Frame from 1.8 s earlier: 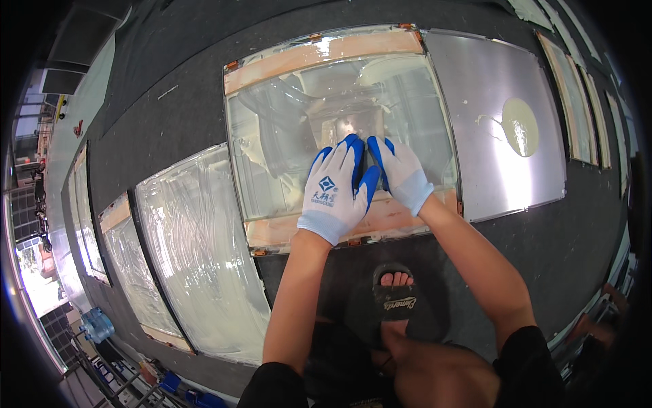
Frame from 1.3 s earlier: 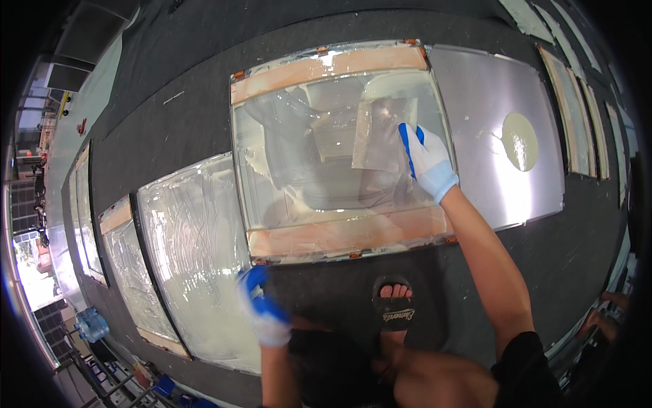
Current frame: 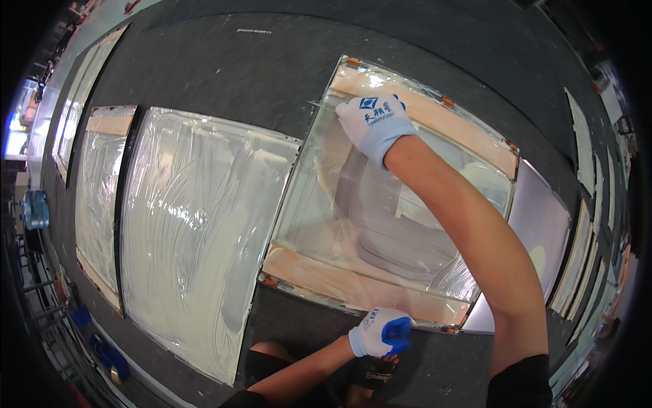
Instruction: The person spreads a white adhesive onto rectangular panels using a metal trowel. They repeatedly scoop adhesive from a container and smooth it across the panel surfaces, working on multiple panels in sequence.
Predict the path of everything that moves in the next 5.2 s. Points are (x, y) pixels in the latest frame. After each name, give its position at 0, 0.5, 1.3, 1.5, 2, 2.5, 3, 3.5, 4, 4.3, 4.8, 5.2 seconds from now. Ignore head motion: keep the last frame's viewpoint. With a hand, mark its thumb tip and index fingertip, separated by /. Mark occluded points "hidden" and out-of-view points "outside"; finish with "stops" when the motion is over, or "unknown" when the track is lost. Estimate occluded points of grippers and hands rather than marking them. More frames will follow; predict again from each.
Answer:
flat rectangular metal trowel: (344, 105) (318, 250) (407, 82) (413, 89) (424, 115) (491, 122) (509, 144) (449, 103) (466, 189) (457, 222) (456, 252) (476, 255)
left hand: (405, 342)/(401, 331) (416, 364)/(403, 353) (411, 361)/(399, 351) (409, 359)/(399, 350) (399, 353)/(394, 349) (399, 352)/(399, 346) (399, 346)/(398, 340) (402, 352)/(399, 347) (404, 355)/(421, 347) (405, 364)/(408, 359) (406, 366)/(403, 361) (397, 364)/(402, 362)
right hand: (357, 118)/(361, 121) (330, 271)/(334, 265) (418, 85)/(419, 84) (425, 104)/(427, 101) (440, 142)/(442, 138) (499, 132)/(500, 132) (515, 150)/(515, 150) (455, 109)/(456, 106) (476, 215)/(480, 210) (473, 238)/(477, 233) (469, 278)/(469, 269) (478, 280)/(480, 276)

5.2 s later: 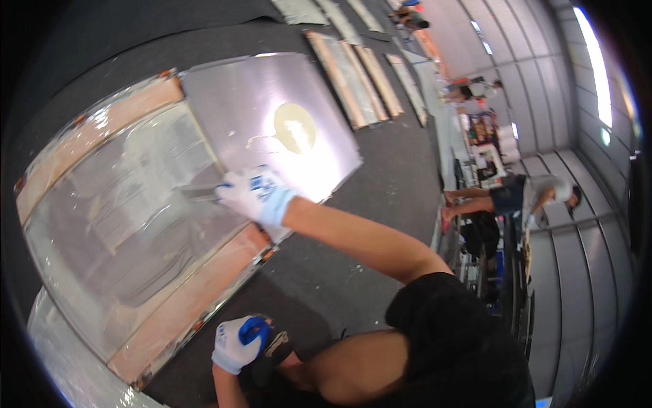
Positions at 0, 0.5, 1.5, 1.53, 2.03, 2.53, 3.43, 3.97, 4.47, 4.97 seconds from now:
flat rectangular metal trowel: (205, 192) (206, 234) (137, 273) (145, 264) (237, 180) (209, 116) (76, 284) (146, 252) (133, 277) (136, 313)
left hand: (266, 331)/(268, 324) (273, 332)/(268, 329) (295, 334)/(284, 337) (296, 334)/(285, 336) (298, 339)/(287, 339) (293, 337)/(282, 338) (295, 331)/(287, 330) (292, 336)/(285, 330) outside (145, 367)/(125, 356)
right hand: (231, 204)/(230, 200) (229, 238)/(232, 232) (149, 271)/(163, 266) (158, 262)/(171, 258) (252, 175)/(261, 177) (213, 125)/(224, 125) (100, 298)/(95, 288) (165, 261)/(168, 254) (152, 275)/(158, 260) (148, 316)/(151, 302)

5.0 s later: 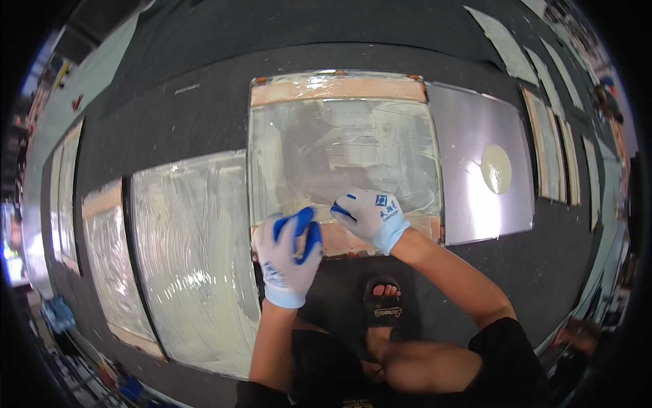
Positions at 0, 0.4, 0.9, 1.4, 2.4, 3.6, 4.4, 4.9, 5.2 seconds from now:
flat rectangular metal trowel: (329, 205) (356, 160) (391, 75) (433, 93) (465, 137) (503, 194) (468, 122) (440, 96) (430, 109)
left hand: (308, 234)/(302, 217) (323, 181)/(329, 167) (377, 70)/(375, 67) (432, 95)/(424, 87) (466, 138)/(445, 132) (503, 190)/(495, 198) (469, 117)/(457, 114) (444, 89)/(428, 84) (433, 101)/(418, 104)
right hand: (338, 212)/(346, 207) (386, 205)/(395, 181) (517, 252)/(523, 259) (509, 250)/(522, 250) (510, 248)/(524, 249) (532, 227)/(539, 232) unknown

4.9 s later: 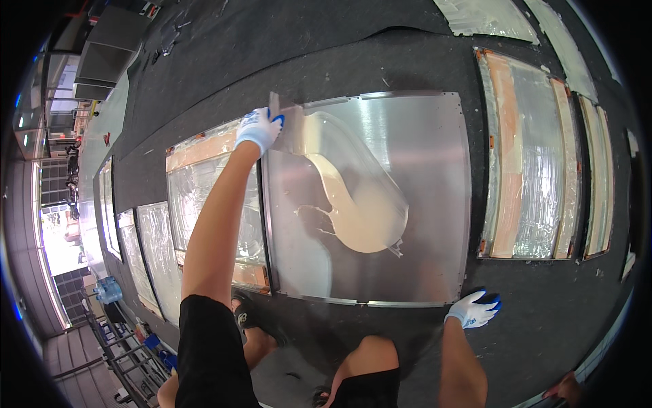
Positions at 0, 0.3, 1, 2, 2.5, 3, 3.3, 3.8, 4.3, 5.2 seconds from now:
flat rectangular metal trowel: (284, 126) (269, 149) (342, 103) (462, 99) (419, 206) (368, 166) (313, 141) (270, 125) (282, 120) (255, 125)
left hand: (281, 118)/(269, 117) (265, 142)/(254, 148) (348, 113)/(337, 118) (457, 112)/(450, 109) (405, 217)/(404, 213) (358, 164)/(347, 165) (302, 134)/(289, 133) (267, 119)/(260, 119) (275, 129)/(272, 123) (276, 145)/(279, 133)

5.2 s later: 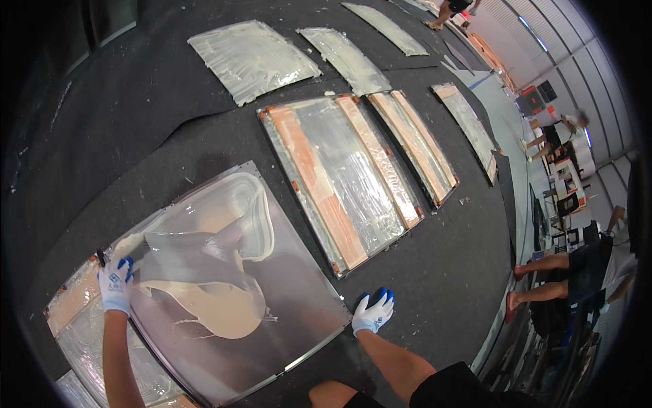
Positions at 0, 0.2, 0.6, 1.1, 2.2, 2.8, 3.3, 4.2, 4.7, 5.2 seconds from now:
flat rectangular metal trowel: (105, 262) (145, 269) (189, 305) (195, 334) (145, 227) (138, 229) (139, 234) (136, 267) (134, 257) (148, 273)
left hand: (130, 276)/(127, 263) (143, 293)/(140, 278) (189, 319)/(187, 313) (210, 362)/(204, 353) (136, 392)/(125, 385) (118, 253)/(117, 241) (96, 226)/(91, 216) outside stops
right hand: (366, 297)/(386, 291) (364, 297)/(384, 291) (373, 291)/(388, 284) (216, 349)/(211, 338) (151, 228)/(158, 220) (147, 232)/(156, 225) (146, 233)/(154, 226) (151, 264)/(152, 259) (149, 254)/(149, 251) (166, 270)/(164, 266)

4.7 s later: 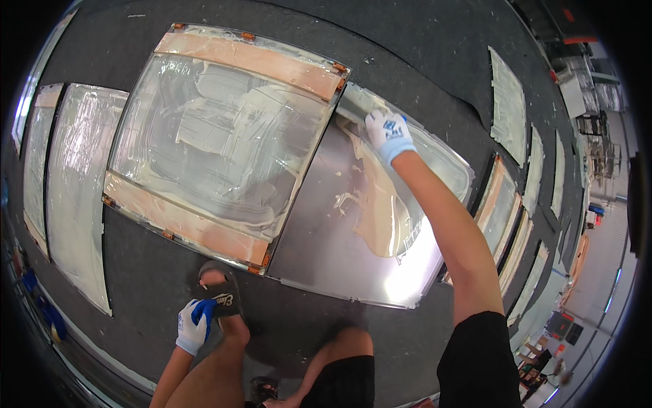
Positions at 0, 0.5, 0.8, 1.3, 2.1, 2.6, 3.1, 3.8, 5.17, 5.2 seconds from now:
flat rectangular metal trowel: (356, 111) (365, 138) (381, 102) (313, 223) (425, 221) (378, 148) (325, 192) (303, 245) (321, 260) (319, 260)
left hand: (208, 308)/(213, 304) (200, 310)/(205, 307) (199, 315)/(203, 309) (192, 308)/(196, 303) (198, 306)/(203, 304) (195, 305)/(201, 303) (190, 306)/(196, 304) (188, 309)/(193, 307) stops
right hand: (376, 129)/(374, 126) (388, 157)/(387, 152) (395, 120)/(396, 117) (337, 235)/(335, 228) (423, 227)/(425, 227) (374, 157)/(382, 164) (340, 209)/(344, 205) (327, 260)/(322, 252) (330, 277)/(336, 275) (326, 278)/(332, 277)

